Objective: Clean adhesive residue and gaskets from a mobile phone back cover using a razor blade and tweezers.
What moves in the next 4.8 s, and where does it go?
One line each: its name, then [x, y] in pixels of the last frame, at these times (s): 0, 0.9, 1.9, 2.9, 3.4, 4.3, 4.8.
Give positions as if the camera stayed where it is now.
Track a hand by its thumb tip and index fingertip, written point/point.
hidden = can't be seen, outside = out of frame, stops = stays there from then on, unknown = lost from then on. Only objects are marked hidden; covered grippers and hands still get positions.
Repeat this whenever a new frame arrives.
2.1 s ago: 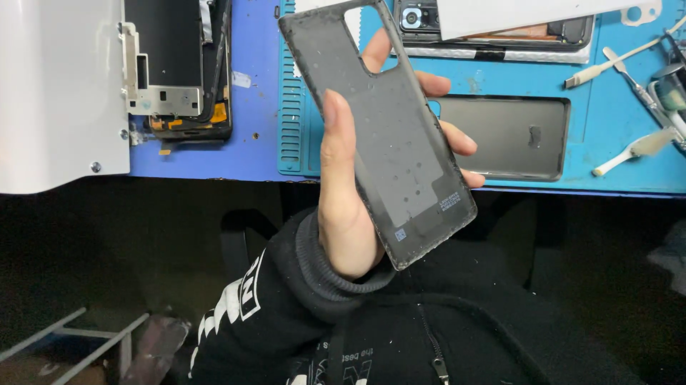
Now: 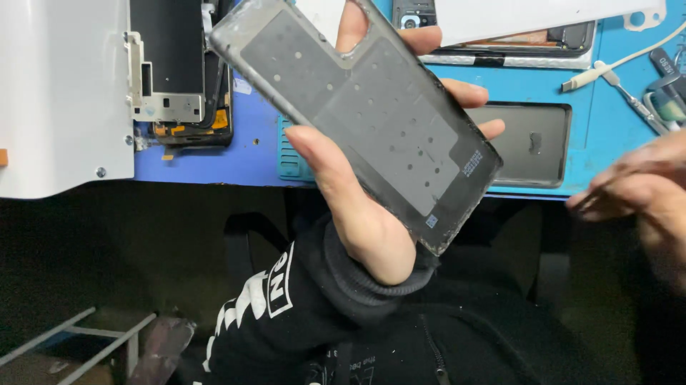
dark phone back cover: [362, 120] [359, 128] [370, 137] [371, 137] [369, 140] [376, 130] [377, 134]
double-edge razor blade: [591, 199] [493, 183] [495, 198] [495, 198] [501, 202] [496, 195] [500, 188]
left hand: [281, 149]/[360, 36] [300, 167]/[430, 89] [365, 210]/[366, 32] [327, 196]/[348, 44] [310, 206]/[358, 65] [326, 162]/[385, 45] [337, 180]/[378, 47]
right hand: [617, 182]/[628, 172] [511, 163]/[526, 165] [509, 183]/[524, 181] [514, 181]/[533, 179] [516, 185]/[535, 180] [509, 179]/[527, 177] [511, 168]/[528, 167]

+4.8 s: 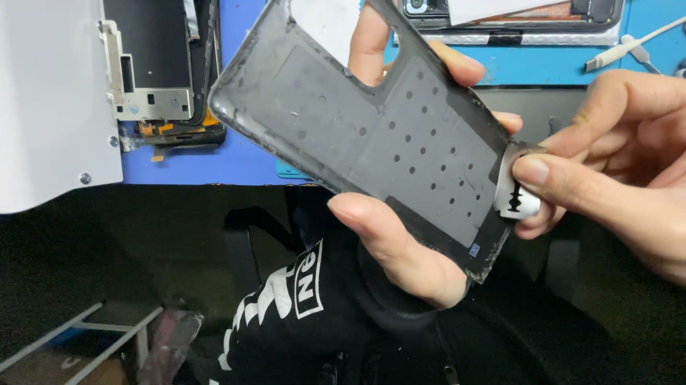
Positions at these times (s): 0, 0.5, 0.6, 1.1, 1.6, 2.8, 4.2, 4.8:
dark phone back cover: [381, 139] [353, 123] [361, 136] [475, 260] [452, 279] [486, 263] [496, 257] [494, 254]
double-edge razor blade: [519, 183] [558, 185] [553, 176] [576, 198] [545, 166] [532, 195] [530, 192] [536, 191]
left hand: [329, 218]/[381, 30] [265, 199]/[346, 40] [361, 190]/[317, 25] [431, 207]/[403, 98] [379, 188]/[466, 162] [404, 181]/[525, 264] [431, 184]/[534, 278] [429, 247]/[540, 349]
right hand: [532, 161]/[552, 160] [572, 162]/[582, 131] [571, 163]/[581, 142] [585, 184]/[592, 171] [557, 168]/[550, 159] [538, 183]/[548, 177] [545, 190]/[557, 173] [555, 193]/[563, 183]

